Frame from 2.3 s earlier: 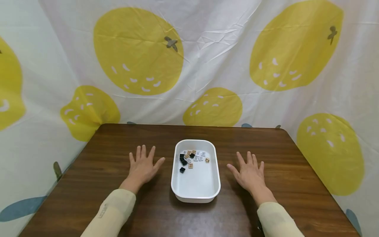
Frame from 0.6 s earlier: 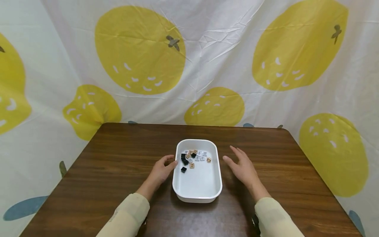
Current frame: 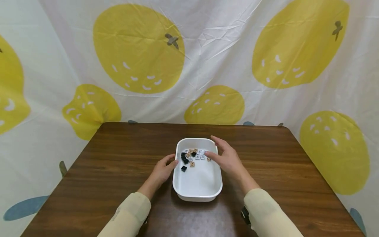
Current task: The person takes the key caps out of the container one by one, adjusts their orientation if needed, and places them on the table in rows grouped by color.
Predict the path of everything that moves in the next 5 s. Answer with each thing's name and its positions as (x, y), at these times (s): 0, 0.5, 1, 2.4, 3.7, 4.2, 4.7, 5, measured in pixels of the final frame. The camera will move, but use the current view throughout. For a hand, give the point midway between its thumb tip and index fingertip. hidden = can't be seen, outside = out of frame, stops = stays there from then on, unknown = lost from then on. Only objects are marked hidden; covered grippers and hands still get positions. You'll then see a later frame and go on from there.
black key cap: (184, 169) (184, 169) (184, 169) (184, 169) (184, 169) (185, 166) (187, 158) (198, 146)
right hand: (210, 143) (197, 154) (191, 156) (186, 164) (184, 168) (186, 164) (187, 156) (197, 145)

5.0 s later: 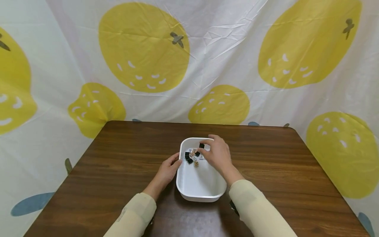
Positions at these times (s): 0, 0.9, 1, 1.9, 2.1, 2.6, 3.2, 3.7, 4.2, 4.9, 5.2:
black key cap: (202, 145) (241, 152) (241, 153) (239, 164) stops
right hand: (201, 145) (239, 149) (240, 151) (239, 162) (239, 162) (236, 152) (208, 147) (193, 156) (192, 160) stops

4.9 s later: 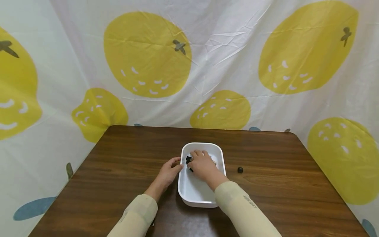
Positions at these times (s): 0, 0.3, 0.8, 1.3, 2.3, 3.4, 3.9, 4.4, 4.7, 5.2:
black key cap: (191, 169) (191, 168) (208, 147) (247, 160) (248, 170) stops
right hand: (193, 165) (192, 164) (208, 145) (245, 157) (247, 167) (246, 162) (222, 148) (197, 155) (192, 160) (192, 162)

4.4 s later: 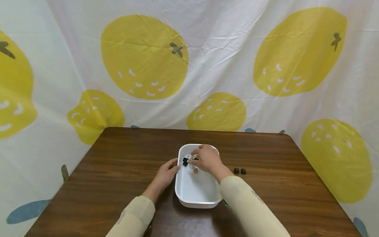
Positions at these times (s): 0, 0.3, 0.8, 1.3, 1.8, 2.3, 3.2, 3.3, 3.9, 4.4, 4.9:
black key cap: (185, 164) (185, 164) (184, 166) (184, 168) (208, 147) (249, 164) (252, 172) stops
right hand: (193, 156) (189, 161) (189, 163) (185, 166) (207, 147) (246, 162) (250, 168) (250, 168) (250, 168) (235, 151) (204, 140)

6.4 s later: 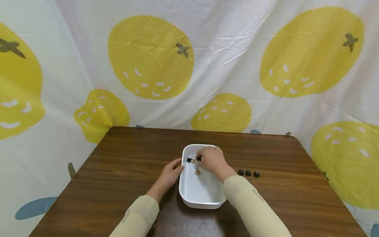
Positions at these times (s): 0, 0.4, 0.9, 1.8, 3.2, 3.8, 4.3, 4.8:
black key cap: (199, 159) (216, 144) (251, 153) (265, 174) stops
right hand: (200, 158) (215, 142) (249, 151) (264, 171) (195, 152) (193, 161) (194, 163) (194, 156)

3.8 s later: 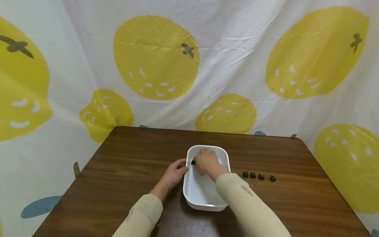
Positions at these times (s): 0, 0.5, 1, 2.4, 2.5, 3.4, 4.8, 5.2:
black key cap: (193, 163) (196, 160) (198, 158) (275, 171) (278, 173) hidden hidden hidden
right hand: (197, 162) (198, 164) (198, 157) (272, 167) (275, 169) (275, 173) (267, 174) (264, 169)

